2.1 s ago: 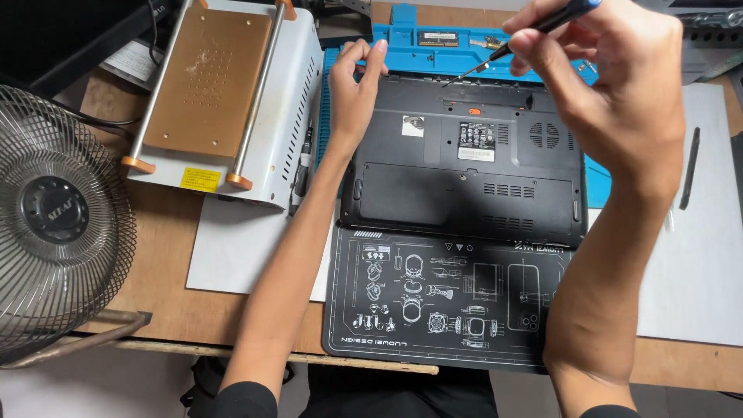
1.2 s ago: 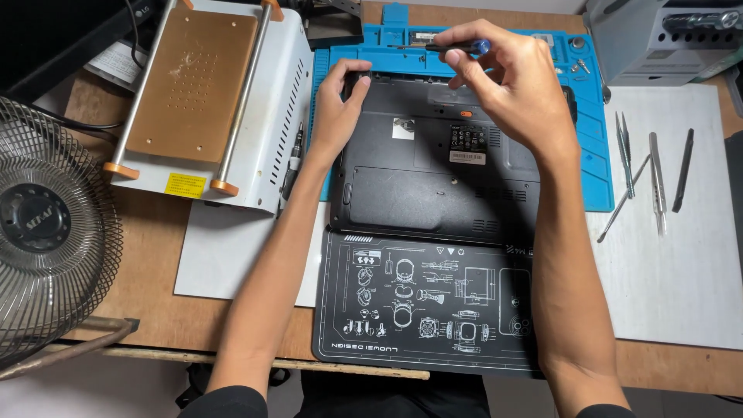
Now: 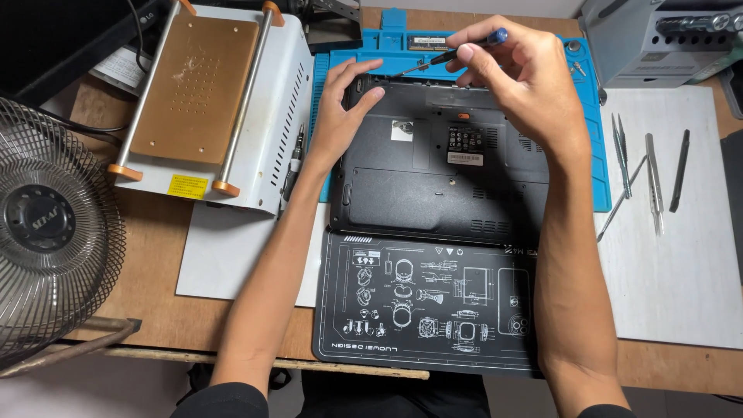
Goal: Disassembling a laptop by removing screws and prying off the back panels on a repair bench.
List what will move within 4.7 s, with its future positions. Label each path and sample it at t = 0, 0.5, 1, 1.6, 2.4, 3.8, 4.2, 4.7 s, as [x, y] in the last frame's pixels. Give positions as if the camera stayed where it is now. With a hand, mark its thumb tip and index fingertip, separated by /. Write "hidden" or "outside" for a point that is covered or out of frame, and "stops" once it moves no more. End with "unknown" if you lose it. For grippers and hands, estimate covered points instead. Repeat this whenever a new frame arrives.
black precision screwdriver with blue cap: [447, 56] [443, 62] [444, 62] [447, 62] [449, 60] [441, 56] [422, 76] [405, 94]
tiny black screw: [388, 78] [390, 87] [390, 88] [388, 92] [389, 92] [391, 106] [380, 128] [372, 145]
left hand: [380, 91]/[379, 64] [384, 96]/[388, 84] [384, 97]/[388, 87] [384, 96]/[387, 92] [387, 98]/[392, 95] [372, 80]/[377, 59] [373, 83]/[367, 98] [367, 77]/[373, 97]
right hand: [459, 47]/[449, 47] [456, 51]/[450, 52] [456, 53]/[449, 53] [459, 51]/[450, 52] [464, 45]/[455, 48] [453, 32]/[468, 24] [425, 65]/[443, 31] [403, 84]/[422, 52]

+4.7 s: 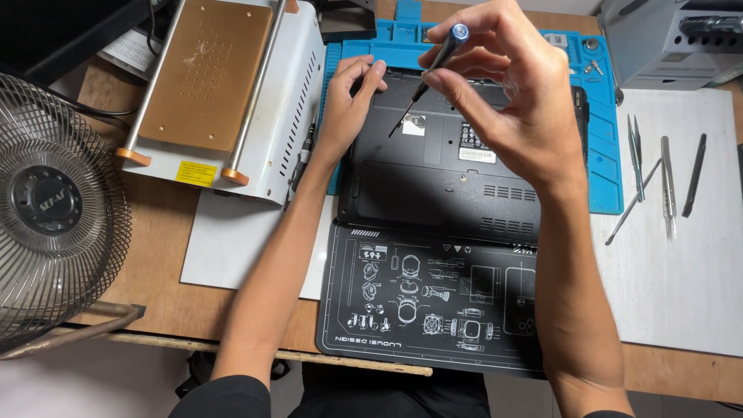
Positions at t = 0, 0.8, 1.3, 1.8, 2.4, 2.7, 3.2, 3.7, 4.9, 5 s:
black precision screwdriver with blue cap: [425, 84] [406, 104] [379, 120] [368, 121] [364, 122] [364, 122] [365, 122] [363, 122] [366, 121] [359, 122]
tiny black screw: [389, 136] [383, 154] [365, 163] [362, 166] hidden hidden hidden hidden hidden hidden
left hand: [381, 67]/[386, 88] [380, 67]/[387, 88] [378, 66]/[388, 66] [377, 70]/[383, 60] [370, 74]/[378, 59] [373, 74]/[382, 60] [378, 66]/[385, 61] [379, 67]/[387, 64] [378, 64]/[389, 67] [377, 65]/[388, 72]
right hand: [424, 74]/[446, 41] [402, 100]/[414, 64] [376, 121]/[384, 86] [363, 122]/[380, 71] [363, 114]/[373, 85] [363, 113]/[371, 74] [356, 117]/[374, 82] [347, 128]/[368, 86] [345, 128]/[372, 93] [352, 121]/[357, 88]

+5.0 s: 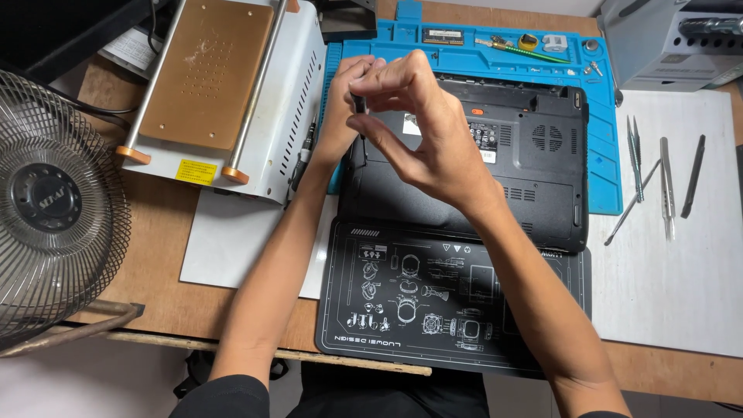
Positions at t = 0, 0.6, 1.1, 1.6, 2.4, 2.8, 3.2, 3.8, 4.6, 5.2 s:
black precision screwdriver with blue cap: [361, 121] [357, 123] [358, 121] [395, 95] [479, 37] [494, 28] [480, 38] [444, 51] [450, 48] [492, 73]
tiny black screw: hidden hidden hidden hidden [435, 53] [431, 58] [416, 80] [404, 88] [406, 90] [456, 138]
left hand: [378, 64]/[389, 71] [381, 64]/[383, 85] [378, 77]/[385, 74] [380, 66]/[389, 83] [381, 67]/[389, 85] [389, 74]/[388, 86] [404, 93]/[409, 78] [407, 92]/[403, 91] [407, 95]/[401, 93] [390, 70]/[399, 62]
right hand: [354, 119]/[360, 87] [352, 122]/[363, 92] [347, 122]/[357, 83] [382, 91]/[395, 68] [487, 37]/[486, 31] [518, 10]/[529, 11] [502, 13]/[522, 10] [456, 31]/[458, 29] [463, 27]/[468, 20] [499, 47]/[519, 41]

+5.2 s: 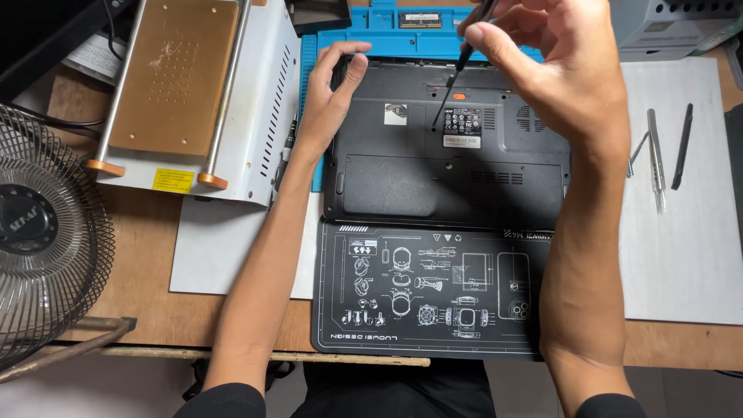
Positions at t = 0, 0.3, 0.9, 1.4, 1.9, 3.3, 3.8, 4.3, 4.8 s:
black precision screwdriver with blue cap: [464, 56] [467, 58] [474, 75] [469, 80] [467, 81] [473, 84] [470, 85] [464, 77] [457, 71]
right hand: [469, 28]/[490, 21] [471, 38]/[478, 25] [463, 61]/[482, 37] [452, 69]/[466, 35] [454, 65]/[464, 35] [480, 69]/[463, 34] [490, 68]/[462, 37] [444, 67]/[481, 55] [471, 59]/[472, 56]

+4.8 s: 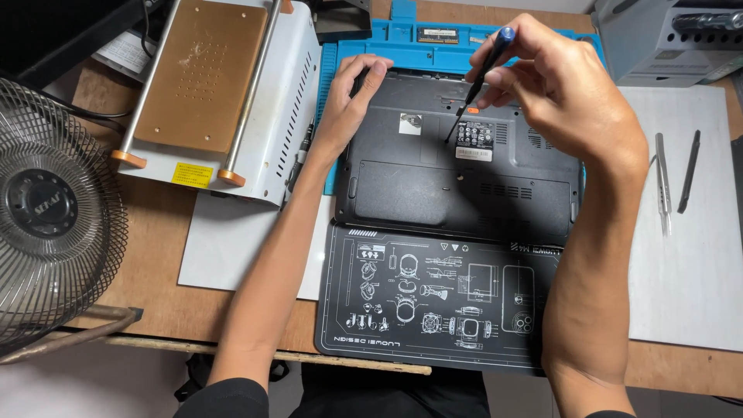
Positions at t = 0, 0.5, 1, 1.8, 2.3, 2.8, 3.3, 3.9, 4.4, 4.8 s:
black precision screwdriver with blue cap: [477, 85] [480, 86] [476, 87] [498, 21] [480, 40] [494, 30] [487, 40] stops
tiny black screw: hidden hidden hidden hidden [432, 56] [419, 63] [404, 87] stops
left hand: [380, 68]/[395, 69] [381, 68]/[395, 68] [380, 68]/[394, 69] [380, 67]/[395, 68] [378, 67]/[393, 67] [394, 83]/[395, 69] [401, 98]/[401, 87] [402, 97]/[402, 91] [399, 95]/[402, 89] [401, 95]/[405, 86]
right hand: [491, 74]/[493, 71] [496, 76]/[498, 72] [486, 78]/[494, 73] [515, 14]/[526, 33] [492, 34]/[499, 33] [518, 1]/[523, 21] [516, 5]/[521, 15] [513, 5]/[517, 18] [513, 7]/[517, 19] [508, 10]/[514, 23]

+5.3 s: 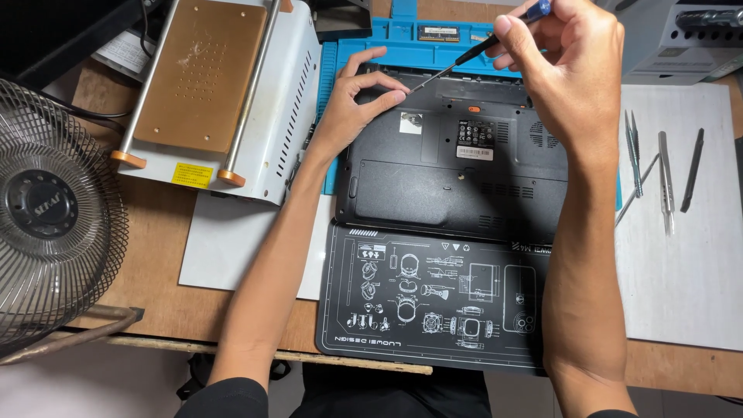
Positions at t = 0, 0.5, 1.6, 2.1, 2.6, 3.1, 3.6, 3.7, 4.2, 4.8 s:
black precision screwdriver with blue cap: [481, 48] [488, 41] [482, 45] [476, 48] [470, 47] [471, 46] [493, 45] [501, 44] [524, 60] [534, 117]
tiny black screw: [410, 93] [404, 90] [404, 92] [402, 93] [402, 93] [399, 94] [414, 98] [418, 100] [435, 119] [471, 175]
left hand: [402, 96]/[405, 91] [398, 92]/[401, 88] [399, 94]/[402, 90] [399, 95]/[402, 91] [397, 95]/[402, 92] [393, 82]/[400, 82] stops
right hand: [499, 15]/[506, 31] [511, 6]/[516, 16] [506, 9]/[509, 19] [497, 14]/[505, 28] [487, 22]/[495, 24] [488, 18]/[496, 20] [515, 9]/[521, 18] [519, 11]/[528, 26] [540, 29]/[548, 36] [541, 93]/[552, 95]

